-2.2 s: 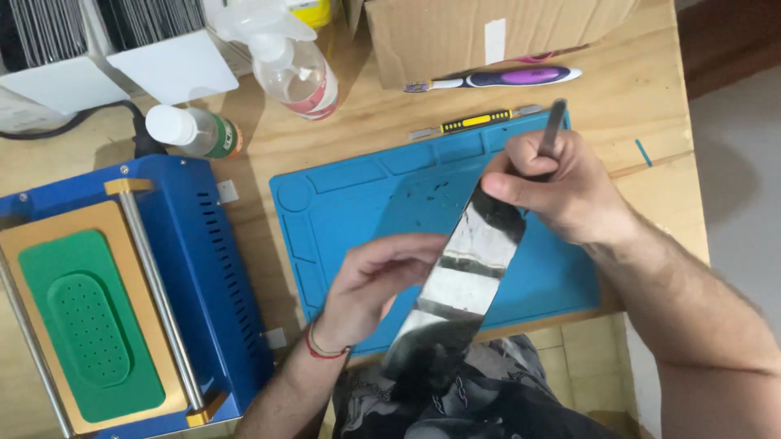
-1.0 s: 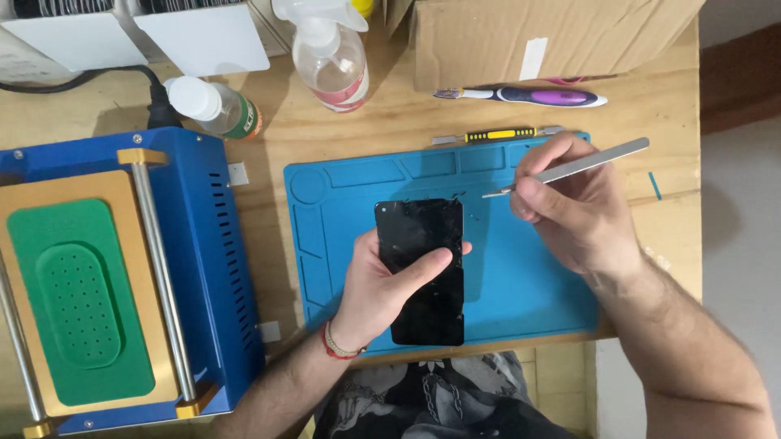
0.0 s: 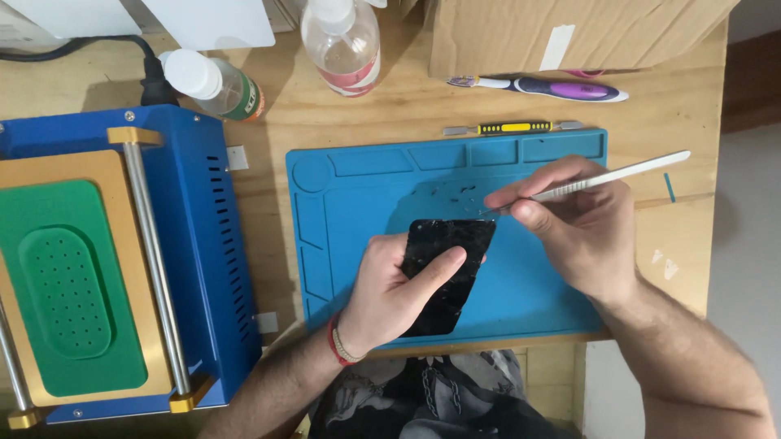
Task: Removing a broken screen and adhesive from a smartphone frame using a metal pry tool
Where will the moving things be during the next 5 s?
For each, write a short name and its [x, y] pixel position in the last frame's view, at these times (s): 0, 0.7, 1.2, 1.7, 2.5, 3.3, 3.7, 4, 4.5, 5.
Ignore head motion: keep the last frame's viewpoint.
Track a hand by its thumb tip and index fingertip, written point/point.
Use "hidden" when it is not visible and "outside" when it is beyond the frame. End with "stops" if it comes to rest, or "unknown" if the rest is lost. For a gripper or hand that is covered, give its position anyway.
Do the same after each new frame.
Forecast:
silver metal scalpel: [581, 184] [585, 186] [586, 183] [587, 180] [572, 176] [567, 170] [574, 172] [571, 174] stops
left hand: [463, 251]/[479, 258] [458, 250]/[451, 261] [461, 253]/[414, 276] [461, 253]/[412, 278] [459, 247]/[457, 254] [459, 247]/[455, 258] [461, 250]/[468, 242] [461, 250]/[466, 247] [461, 252]/[456, 264] [463, 250]/[445, 274]
right hand: [514, 210]/[524, 195] [523, 211]/[524, 200] [521, 215]/[520, 204] [517, 213]/[522, 203] [504, 207]/[509, 203] stops

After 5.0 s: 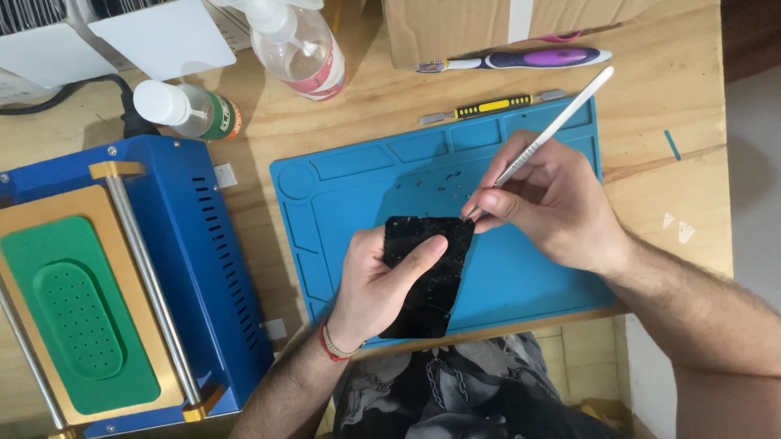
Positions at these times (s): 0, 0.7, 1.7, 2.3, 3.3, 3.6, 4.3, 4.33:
silver metal scalpel: [537, 145] [537, 142] [506, 201] [500, 221] [599, 157] [582, 152] [543, 152] [542, 151]
left hand: [442, 239]/[429, 264] [440, 238]/[415, 270] [438, 234]/[422, 264] [436, 235]/[415, 264] [436, 238]/[402, 268] [435, 237]/[395, 269] [438, 238]/[401, 269] [438, 238]/[408, 267]
right hand: [480, 200]/[489, 190] [479, 202]/[484, 191] [459, 223]/[454, 198] [468, 202]/[464, 199] [501, 154]/[502, 142] [620, 97]/[509, 154] [483, 201]/[486, 181] [484, 197]/[489, 179]

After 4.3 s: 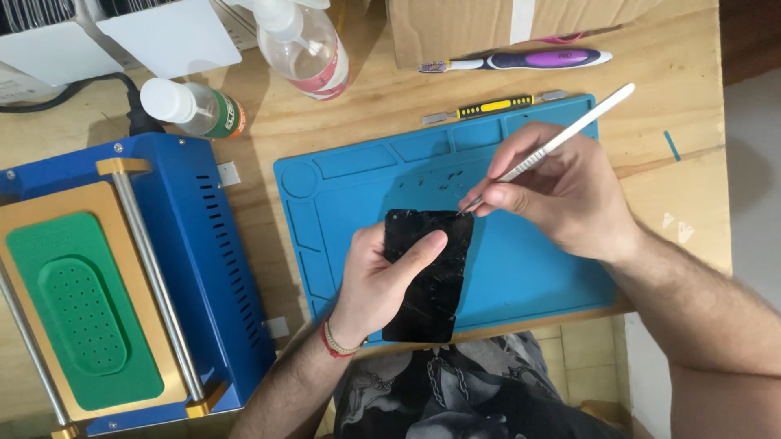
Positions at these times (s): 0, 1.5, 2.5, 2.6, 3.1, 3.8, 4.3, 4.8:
left hand: [442, 236]/[412, 265] [442, 239]/[437, 256] [441, 237]/[443, 247] [441, 237]/[420, 266] [444, 239]/[439, 256] [442, 238]/[424, 264] [443, 239]/[407, 267] [444, 239]/[408, 268]

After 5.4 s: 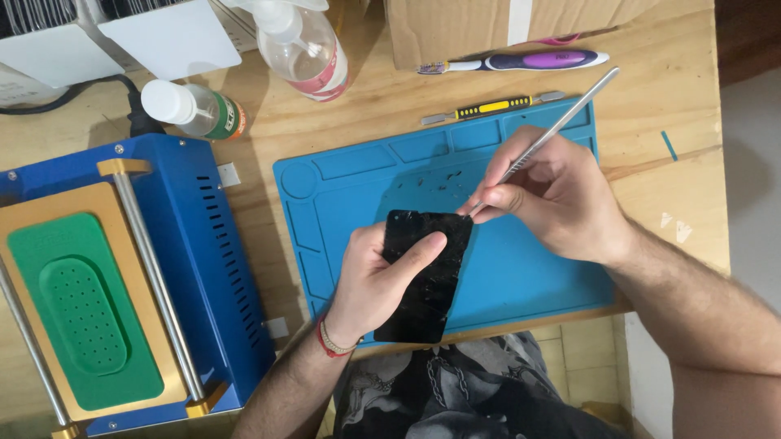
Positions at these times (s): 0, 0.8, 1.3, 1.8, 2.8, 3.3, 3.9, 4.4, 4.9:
cracked black phone screen: [420, 277] [425, 292] [426, 299] [423, 271] [417, 271] [418, 270] [416, 272] [415, 273] [406, 269]
silver metal scalpel: [541, 141] [521, 169] [507, 188] [526, 132] [504, 202] [527, 170] [490, 203] [513, 149] [507, 161]
left hand: [441, 238]/[432, 259] [463, 267]/[421, 284] [467, 277]/[424, 291] [445, 245]/[441, 261] [444, 243]/[418, 271] [442, 238]/[438, 253] [446, 239]/[408, 267] [442, 237]/[450, 237] [418, 225]/[385, 259]
right hand: [483, 194]/[490, 184] [494, 223]/[496, 224] [499, 237]/[496, 248] [507, 172]/[517, 183] [472, 219]/[469, 223] [479, 199]/[483, 205] [468, 216]/[472, 220] [483, 176]/[486, 185] [480, 176]/[469, 179]

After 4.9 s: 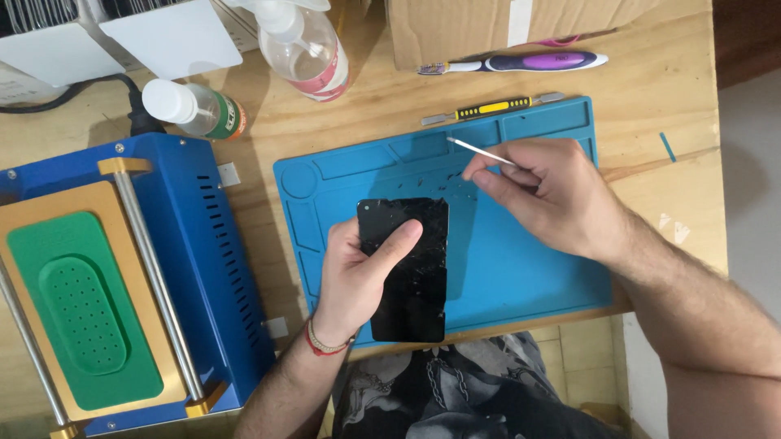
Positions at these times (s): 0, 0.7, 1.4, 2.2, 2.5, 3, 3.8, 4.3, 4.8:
cracked black phone screen: [406, 270] [407, 263] [416, 265] [421, 261] [423, 263] [415, 276] [417, 268] [421, 264] [418, 276]
silver metal scalpel: [506, 162] [554, 143] [567, 217] [540, 255] [528, 235] [551, 234] [559, 249] [540, 238] [558, 244]
left hand: [418, 226]/[385, 260] [423, 231]/[400, 265] [433, 239]/[390, 278] [439, 249]/[443, 245] [442, 246]/[438, 260] [428, 243]/[412, 266] [435, 250]/[435, 260] [439, 246]/[428, 272] [438, 248]/[430, 266]
right hand: [480, 177]/[469, 180] [495, 184]/[488, 174] [478, 216]/[472, 195] [471, 221]/[479, 214] [479, 228]/[489, 216] [475, 211]/[491, 206] [467, 233]/[472, 218] [477, 209]/[476, 229] [465, 242]/[467, 219]

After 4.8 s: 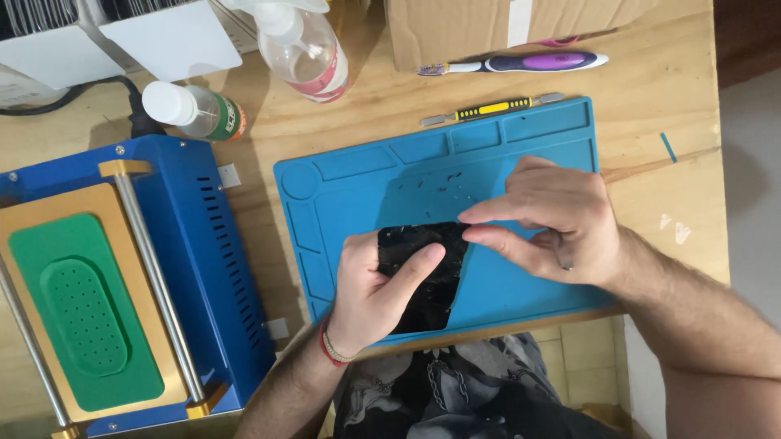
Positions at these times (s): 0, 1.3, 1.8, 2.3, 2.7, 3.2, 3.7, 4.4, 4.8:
cracked black phone screen: [419, 277] [406, 269] [405, 266] [402, 264] stops
silver metal scalpel: [559, 244] [548, 208] [555, 192] [526, 184] [526, 191] [525, 189] [525, 192] [525, 203] [521, 203]
left hand: [438, 249]/[430, 266] [412, 226]/[378, 265] [408, 224]/[379, 262] [405, 221]/[393, 249] [403, 221]/[402, 238] [404, 220]/[381, 256] [397, 216]/[381, 251] [393, 218]/[381, 253] [395, 218]/[387, 246]
right hand: [466, 242]/[467, 219] [613, 132]/[489, 218] [493, 216]/[475, 207] [467, 221]/[472, 209] [461, 230]/[468, 220] [464, 229]/[466, 219] [462, 233]/[467, 223] [459, 244]/[460, 232] [458, 243]/[459, 235]

